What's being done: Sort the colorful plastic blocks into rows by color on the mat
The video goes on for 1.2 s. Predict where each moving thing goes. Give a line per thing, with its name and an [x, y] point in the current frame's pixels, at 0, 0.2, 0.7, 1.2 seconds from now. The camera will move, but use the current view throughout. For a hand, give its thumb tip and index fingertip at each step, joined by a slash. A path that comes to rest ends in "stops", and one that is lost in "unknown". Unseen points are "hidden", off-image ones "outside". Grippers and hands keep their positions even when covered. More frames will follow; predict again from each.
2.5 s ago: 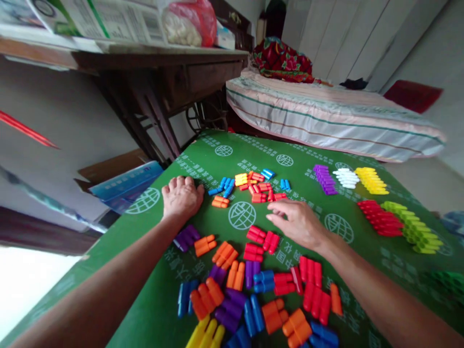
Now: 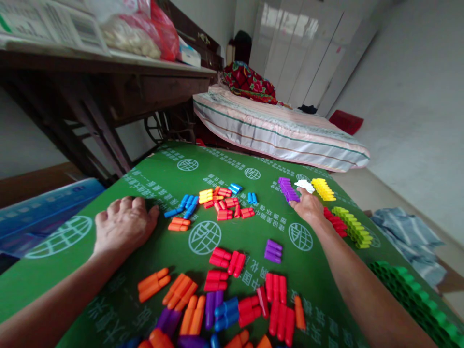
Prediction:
right hand: [291, 200]/[297, 189] [291, 201]/[297, 190] [299, 201]/[302, 198] [274, 258]/[274, 247]

